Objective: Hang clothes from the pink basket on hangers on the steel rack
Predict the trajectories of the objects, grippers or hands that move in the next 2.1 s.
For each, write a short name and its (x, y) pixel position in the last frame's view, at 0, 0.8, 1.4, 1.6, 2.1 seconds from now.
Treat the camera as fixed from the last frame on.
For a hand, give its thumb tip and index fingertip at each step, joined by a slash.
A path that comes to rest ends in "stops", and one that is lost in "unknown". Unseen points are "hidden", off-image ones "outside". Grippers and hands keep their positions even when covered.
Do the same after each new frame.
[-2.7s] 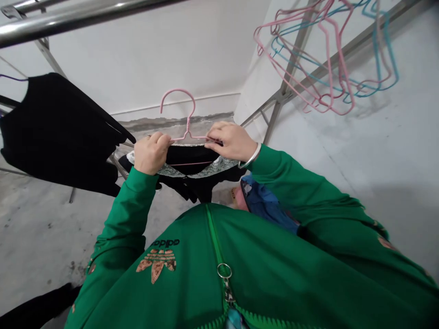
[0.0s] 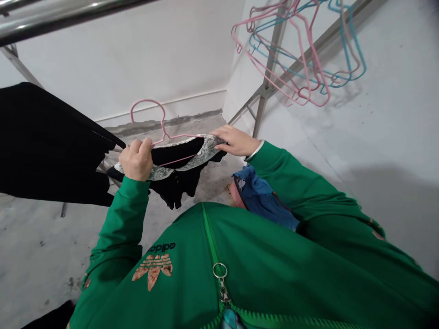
black top with white lace collar: (178, 166) (191, 166) (179, 186) (167, 189) (106, 175)
pink wire hanger: (165, 136) (171, 130) (168, 145) (135, 144) (15, 112)
left hand: (152, 143)/(150, 142) (150, 153)/(149, 141) (142, 145)/(143, 145) (118, 148)/(113, 141) (113, 208)/(116, 203)
right hand: (214, 147)/(210, 139) (226, 140)/(220, 143) (203, 177)/(206, 178) (174, 171)/(175, 175) (62, 142)/(80, 144)

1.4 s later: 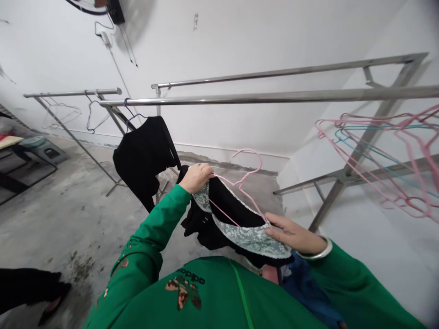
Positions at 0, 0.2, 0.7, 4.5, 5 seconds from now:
black top with white lace collar: (230, 224) (220, 220) (184, 184) (164, 151) (164, 151)
pink wire hanger: (237, 184) (213, 171) (167, 130) hidden (154, 119)
blue ruffled blouse: (309, 288) (309, 288) hidden hidden (234, 190)
left hand: (215, 174)/(213, 174) (197, 168)/(196, 162) (165, 209)/(168, 206) unknown
right hand: (263, 229)/(262, 231) (239, 209)/(234, 212) (174, 152)/(179, 156) (249, 233)/(245, 213) (279, 167)/(280, 165)

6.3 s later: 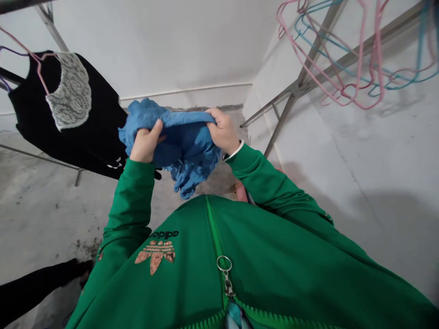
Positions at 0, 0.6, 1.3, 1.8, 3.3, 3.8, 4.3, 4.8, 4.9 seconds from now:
blue ruffled blouse: (180, 144) (208, 161) (203, 175) (201, 171) (201, 156) (199, 148) (197, 157) (192, 158) (191, 158)
pink wire hanger: hidden hidden outside outside (229, 136) (220, 99) (218, 106) (188, 120) (188, 123)
left hand: (158, 120)/(160, 119) (181, 145)/(183, 144) (188, 142)/(184, 155) (188, 141)/(183, 155) (201, 133)/(205, 130) (186, 118)/(188, 114) (181, 126)/(183, 124) (157, 138)/(161, 137) (157, 138)/(160, 136)
right hand: (205, 122)/(198, 119) (214, 125)/(205, 124) (338, 46)/(361, 29) (366, 24)/(362, 27) (216, 134)/(217, 139) (222, 141)/(224, 142) (224, 148)/(223, 147) (241, 129)/(239, 129) (245, 128)/(242, 128)

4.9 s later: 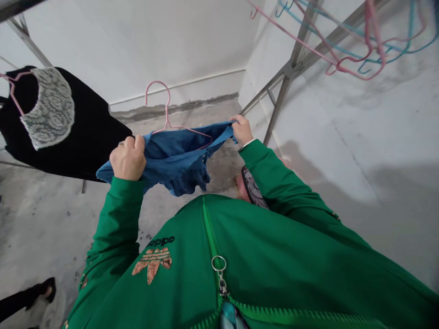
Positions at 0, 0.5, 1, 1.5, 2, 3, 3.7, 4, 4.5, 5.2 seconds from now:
blue ruffled blouse: (178, 160) (174, 153) (181, 155) (198, 154) (209, 148) (195, 141) (188, 145) (188, 153) (206, 160) (138, 140)
pink wire hanger: (168, 126) (153, 114) (165, 116) (166, 121) (191, 106) (175, 91) (179, 95) (177, 104) (151, 105) (14, 70)
left hand: (138, 146)/(142, 142) (129, 143)/(130, 137) (135, 140)/(138, 126) (144, 147)/(149, 139) (146, 146)/(148, 138) (149, 111)/(148, 114) (143, 111)/(140, 111) (139, 118)/(141, 119) (133, 143)/(122, 123) (146, 191)/(149, 184)
right hand: (232, 122)/(229, 123) (220, 150)/(214, 149) (207, 132)/(205, 136) (212, 125)/(212, 127) (235, 118)/(230, 120) (242, 110)/(241, 108) (237, 119)/(232, 101) (224, 141)/(225, 142) (208, 139)/(202, 141) (75, 107)/(86, 113)

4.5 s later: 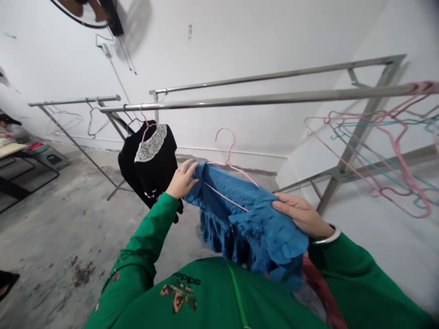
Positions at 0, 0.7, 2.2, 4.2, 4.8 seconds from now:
blue ruffled blouse: (244, 219) (170, 174) (208, 157) stops
pink wire hanger: (228, 162) (169, 125) hidden hidden hidden
light grey garment: (309, 291) (309, 291) (309, 291) (312, 220) (253, 192)
left hand: (197, 179)/(197, 164) (181, 221)/(186, 216) unknown
right hand: (270, 202)/(260, 201) (181, 147)/(183, 151) unknown

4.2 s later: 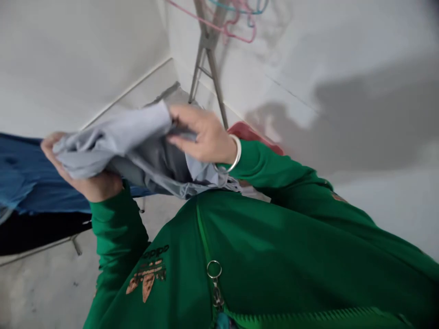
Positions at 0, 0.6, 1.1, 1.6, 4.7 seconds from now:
light grey garment: (141, 146) (104, 156) (101, 171) (108, 168) (161, 143)
left hand: (89, 129)/(87, 120) (13, 164)/(16, 166) outside outside (168, 209)/(168, 212)
right hand: (168, 139)/(153, 133) (108, 90)/(120, 86) (165, 110)/(162, 113) (153, 84)/(154, 84) unknown

